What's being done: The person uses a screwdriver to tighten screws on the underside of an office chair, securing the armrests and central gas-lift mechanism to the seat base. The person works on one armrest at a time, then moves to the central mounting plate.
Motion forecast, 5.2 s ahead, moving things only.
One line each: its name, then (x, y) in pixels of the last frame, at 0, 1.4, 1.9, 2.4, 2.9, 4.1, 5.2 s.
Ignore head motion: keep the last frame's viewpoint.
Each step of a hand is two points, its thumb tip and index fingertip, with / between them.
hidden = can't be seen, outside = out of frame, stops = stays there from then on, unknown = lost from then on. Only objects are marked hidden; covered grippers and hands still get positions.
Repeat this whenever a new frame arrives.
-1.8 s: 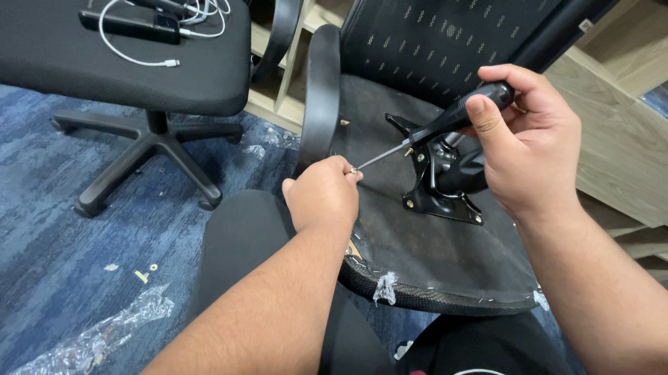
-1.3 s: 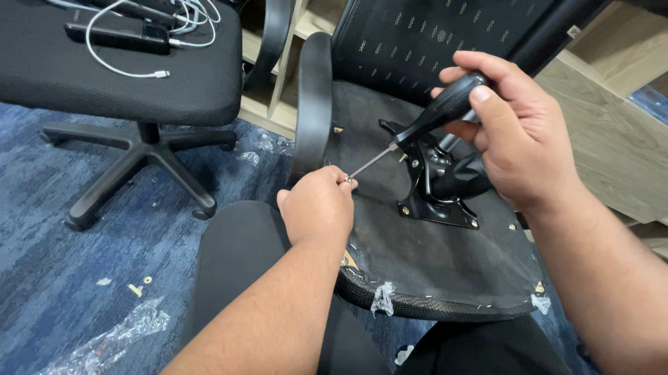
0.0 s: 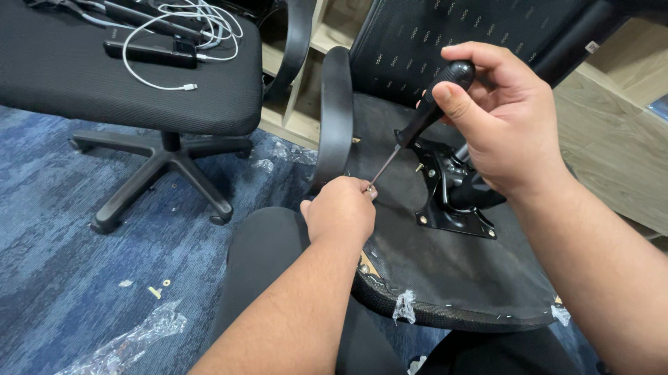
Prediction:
black-handled screwdriver: (417, 123) (439, 133) (445, 140) (449, 145) (441, 137) (427, 122) (425, 114)
left hand: (371, 192)/(373, 196) (360, 192)/(361, 197) (362, 194)/(361, 201) (361, 193)/(360, 199) (359, 195)/(361, 199) (364, 192)/(365, 196) (420, 128)/(416, 89)
right hand: (438, 89)/(446, 58) (458, 119)/(478, 72) (469, 129)/(490, 89) (475, 138)/(497, 100) (461, 124)/(473, 87) (475, 90)/(463, 47) (456, 104)/(443, 53)

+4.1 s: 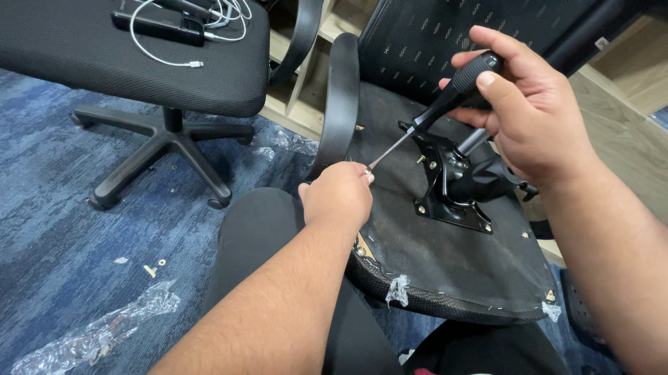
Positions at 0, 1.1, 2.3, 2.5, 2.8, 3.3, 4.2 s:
black-handled screwdriver: (436, 109) (435, 99) (480, 66) hidden hidden hidden hidden
small brass screw: (367, 171) hidden hidden hidden hidden hidden (401, 171)
left hand: (368, 178)/(368, 183) (430, 113)/(429, 74) (481, 96)/(465, 60) (474, 77)/(477, 52) (492, 62)/(478, 51) (454, 75)/(454, 50) (486, 68)/(456, 41)
right hand: (485, 79)/(477, 37) (466, 91)/(458, 40) (495, 54)/(473, 31) (514, 86)/(475, 87) (525, 161)/(490, 157) (534, 244)/(521, 241) (520, 248)/(506, 246)

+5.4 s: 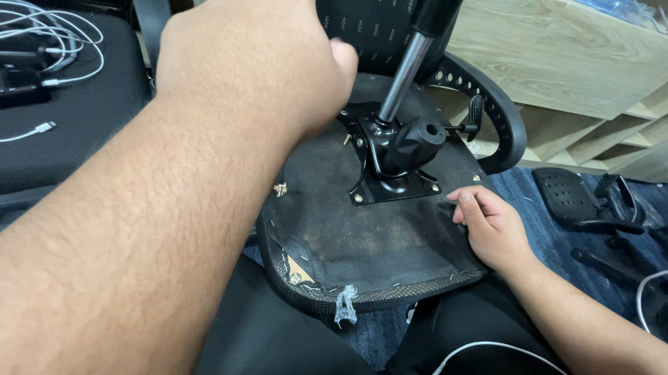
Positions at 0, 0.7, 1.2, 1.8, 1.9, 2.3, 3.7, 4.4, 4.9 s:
left hand: (328, 40)/(294, 25) (319, 43)/(289, 24) (319, 54)/(252, 29) (307, 53)/(264, 38) (312, 57)/(266, 37) (314, 67)/(274, 43) (301, 91)/(292, 72) (289, 59)/(280, 73) (326, 67)/(286, 68)

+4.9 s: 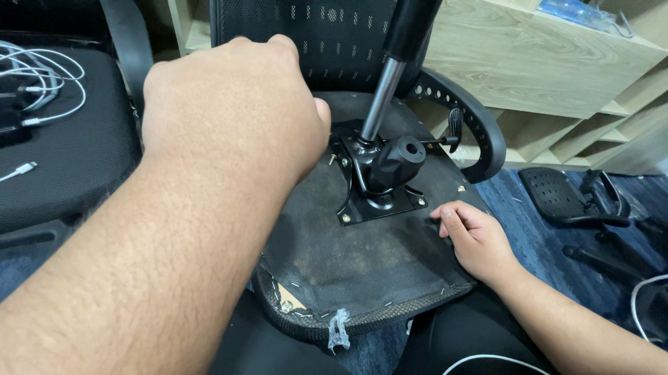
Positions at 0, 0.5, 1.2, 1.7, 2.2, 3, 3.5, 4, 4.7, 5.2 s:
left hand: (300, 98)/(262, 100) (283, 94)/(254, 109) (298, 100)/(264, 94) (300, 92)/(256, 96) (283, 90)/(266, 84) (295, 90)/(266, 86) (307, 101)/(261, 71) (310, 94)/(263, 43) (282, 90)/(249, 85) (283, 82)/(244, 64)

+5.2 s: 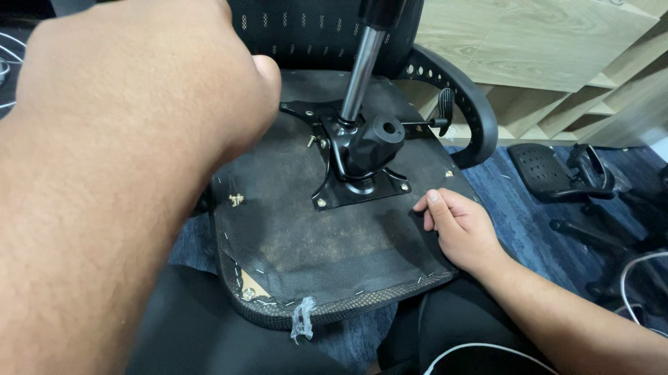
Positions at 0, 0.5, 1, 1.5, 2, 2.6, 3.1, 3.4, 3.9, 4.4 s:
left hand: (234, 53)/(189, 34) (231, 68)/(187, 52) (245, 57)/(190, 48) (225, 57)/(192, 43) (240, 74)/(197, 48) (250, 53)/(207, 38) (240, 65)/(203, 56) (219, 83)/(186, 47) (235, 79)/(176, 65) (221, 91)/(191, 62)

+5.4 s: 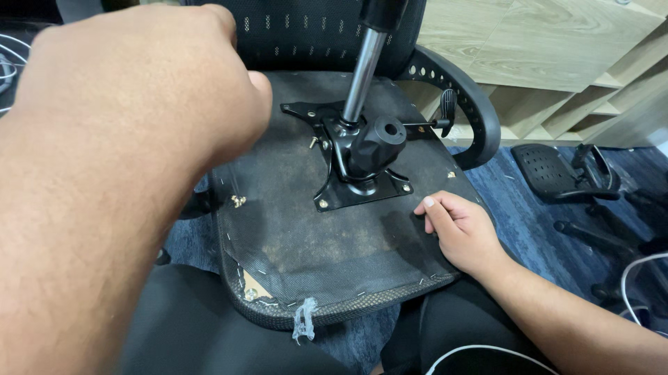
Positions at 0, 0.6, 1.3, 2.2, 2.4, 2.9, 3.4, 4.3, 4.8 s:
left hand: (221, 80)/(189, 63) (233, 79)/(195, 56) (226, 74)/(192, 60) (233, 85)/(191, 71) (242, 84)/(197, 50) (244, 69)/(198, 54) (237, 85)/(199, 38) (256, 71)/(223, 76) (289, 94)/(255, 131)

